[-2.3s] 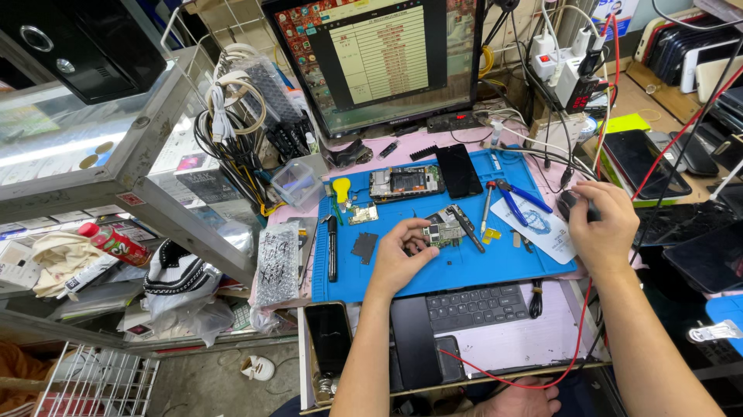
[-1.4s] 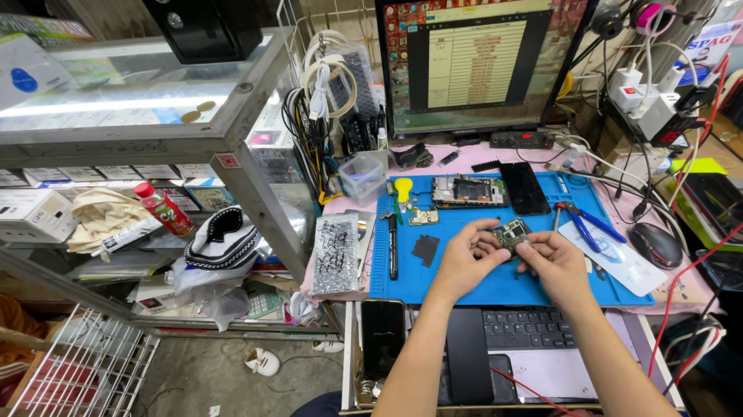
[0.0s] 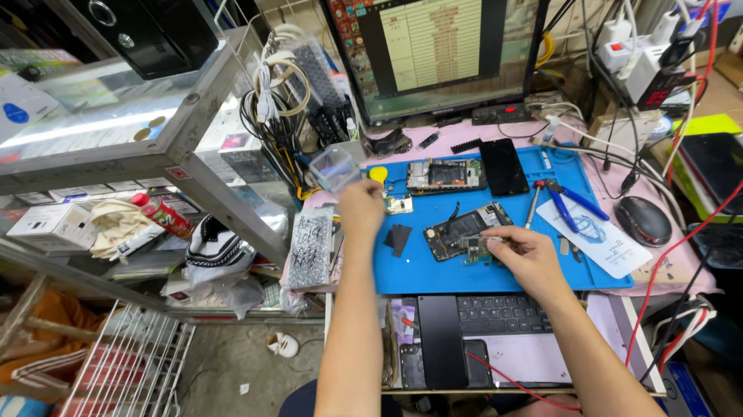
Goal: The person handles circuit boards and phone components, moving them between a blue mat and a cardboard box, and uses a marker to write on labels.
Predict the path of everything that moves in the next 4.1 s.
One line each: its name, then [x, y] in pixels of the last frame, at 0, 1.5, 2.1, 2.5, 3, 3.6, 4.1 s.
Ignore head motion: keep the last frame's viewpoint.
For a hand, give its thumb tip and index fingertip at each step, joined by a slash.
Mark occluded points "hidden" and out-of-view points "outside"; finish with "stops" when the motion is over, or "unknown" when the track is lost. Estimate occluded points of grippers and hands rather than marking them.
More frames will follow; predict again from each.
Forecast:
green circuit board: [476, 247] [472, 265] [472, 265] [470, 261] stops
black marker pen: hidden [519, 266] [551, 238] [525, 227] [525, 233] [534, 253] [547, 244]
black marker cap: hidden hidden hidden [447, 267] [446, 281] [443, 277] [447, 290]
left hand: [379, 194]/[380, 189] [488, 250]/[498, 232] [441, 247]/[441, 275] [471, 270]/[443, 267] [469, 285]/[455, 257] [466, 277]/[460, 259] [463, 280]/[465, 272]
right hand: [492, 245]/[485, 236] [526, 232]/[498, 260] [539, 222]/[532, 241] [511, 221]/[498, 215] [500, 229]/[494, 215] [497, 256]/[505, 247] [514, 241]/[519, 233]

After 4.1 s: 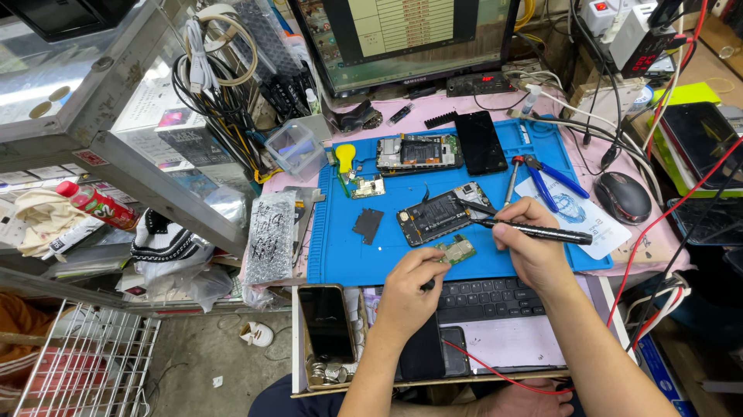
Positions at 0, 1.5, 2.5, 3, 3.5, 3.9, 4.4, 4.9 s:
black marker pen: [534, 231] [505, 253] [507, 248] [502, 254] [506, 252] [509, 249] [506, 248] [514, 247]
black marker cap: [427, 284] [417, 253] stops
left hand: [444, 272]/[446, 264] [436, 249]/[428, 243] stops
right hand: [499, 228]/[505, 219] [466, 256]/[474, 248] [467, 252]/[475, 245] [464, 261]/[472, 252] [467, 256]/[475, 251] [468, 253]/[476, 246] [467, 253]/[474, 247] [473, 251]/[481, 246]

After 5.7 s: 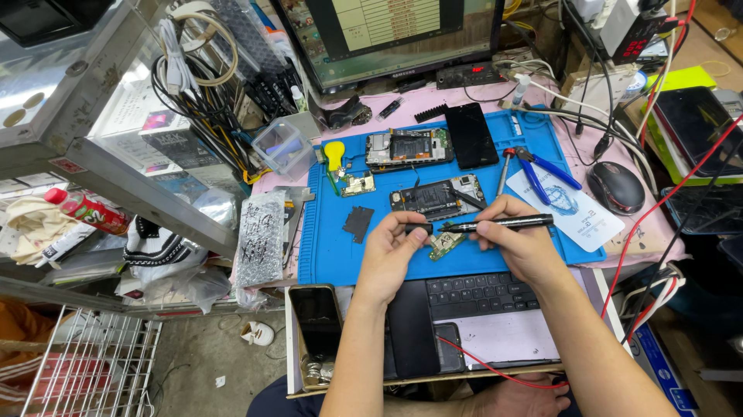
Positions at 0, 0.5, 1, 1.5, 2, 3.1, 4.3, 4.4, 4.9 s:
green circuit board: [445, 242] [448, 242] [451, 242] [355, 208] [348, 209] hidden hidden [327, 248] [317, 236]
black marker pen: [502, 224] [493, 233] [517, 210] [515, 215] [514, 214] [510, 213] [504, 236] [501, 238] [505, 204]
left hand: [424, 231]/[424, 220] [452, 233]/[457, 231] [460, 256]/[440, 225] [359, 200]/[353, 182] [339, 171]/[338, 162] [362, 206]/[356, 183] [367, 230]/[361, 209] [367, 217]/[364, 204] [416, 227]/[403, 178]
right hand: [480, 225]/[484, 222] [472, 244]/[477, 235] [509, 201]/[512, 208] [502, 205]/[505, 211] [501, 204]/[501, 209] [499, 205]/[498, 209] [503, 194]/[476, 195] [494, 199]/[470, 196] [500, 196]/[519, 158]

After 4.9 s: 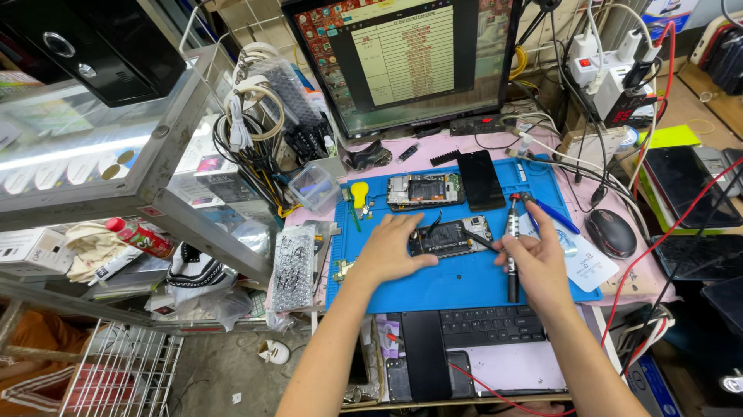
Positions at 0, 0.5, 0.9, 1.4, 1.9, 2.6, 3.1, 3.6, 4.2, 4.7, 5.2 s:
black marker pen: [512, 247] [508, 247] [505, 239] [545, 227] [523, 237] [519, 242] [519, 240] [537, 258] stops
opened phone with battery and flex cables: [450, 237] [448, 238] [406, 229] [410, 250] [423, 262] [421, 260] [421, 264] [416, 269] [416, 281] [418, 285] [456, 282]
black tweezers: [479, 240] [481, 240] [492, 227] hidden hidden hidden hidden hidden hidden hidden hidden
left hand: [433, 263]/[421, 219] [434, 266]/[419, 231] [397, 255]/[374, 224] [420, 279]/[387, 255] [434, 300]/[395, 264] [427, 287]/[408, 272] [405, 283]/[401, 266] [412, 309]/[411, 301] [419, 348]/[426, 338] [424, 363]/[436, 353] [413, 259]/[401, 222]
right hand: [508, 239]/[525, 206] [495, 255]/[507, 223] [495, 242]/[511, 247] [530, 233]/[552, 222] [521, 249]/[528, 227] [513, 251]/[522, 233] [517, 251]/[520, 237] [441, 316]/[434, 326] [430, 310]/[424, 329] [428, 317]/[424, 323] [459, 325]/[452, 328]

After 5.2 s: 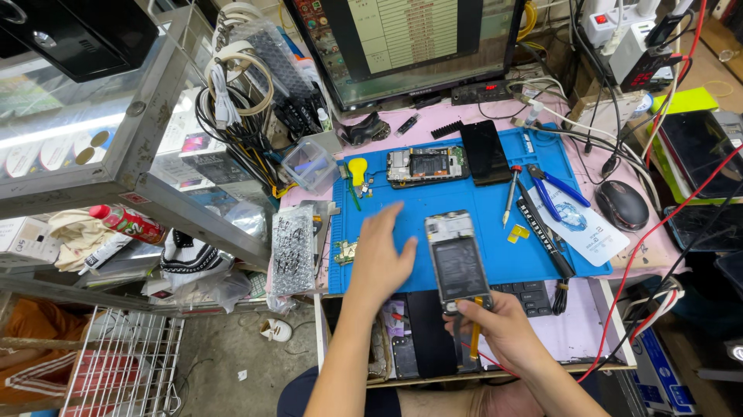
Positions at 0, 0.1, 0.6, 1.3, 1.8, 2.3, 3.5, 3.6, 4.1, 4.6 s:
opened phone with battery and flex cables: [457, 261] [470, 262] [469, 295] [496, 268] [481, 312] [469, 304] [432, 222] [420, 184] [431, 177] [429, 180]
phone chassis with green board: [426, 163] [426, 163] [434, 163] [413, 128] [481, 275] [471, 283] [434, 206] [421, 171] [430, 165] [427, 165]
left hand: [414, 241]/[400, 202] [423, 214]/[414, 164] [415, 189]/[422, 144] [405, 149]/[397, 107] [451, 289]/[482, 238] [441, 290]/[477, 239] [430, 238]/[423, 196] [426, 203]/[410, 157] [434, 191]/[422, 148] [412, 175]/[412, 138]
right hand: [462, 305]/[455, 308] [472, 307]/[463, 308] [534, 314]/[523, 277] [509, 312]/[504, 316] [504, 315]/[500, 315] [505, 301]/[490, 302] [549, 259]/[516, 251] [529, 270]/[519, 253] [498, 257]/[498, 243] [499, 260]/[496, 251]

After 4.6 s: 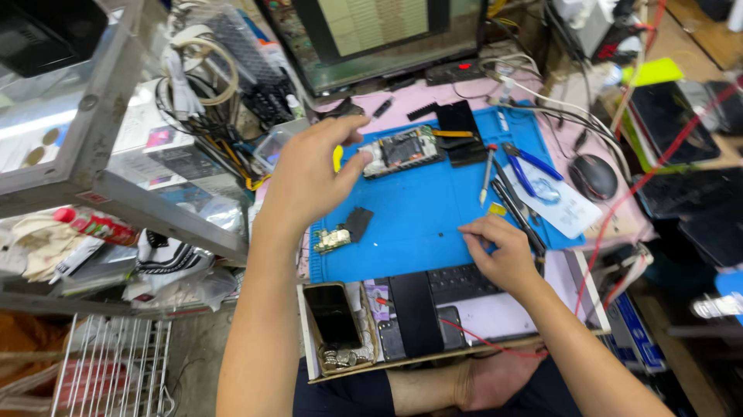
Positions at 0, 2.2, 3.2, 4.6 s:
cardboard box of circuit boards: hidden outside outside [447, 366]
left hand: [367, 158]/[364, 120] outside/[452, 412] outside/[417, 393] [379, 372]/[381, 353]

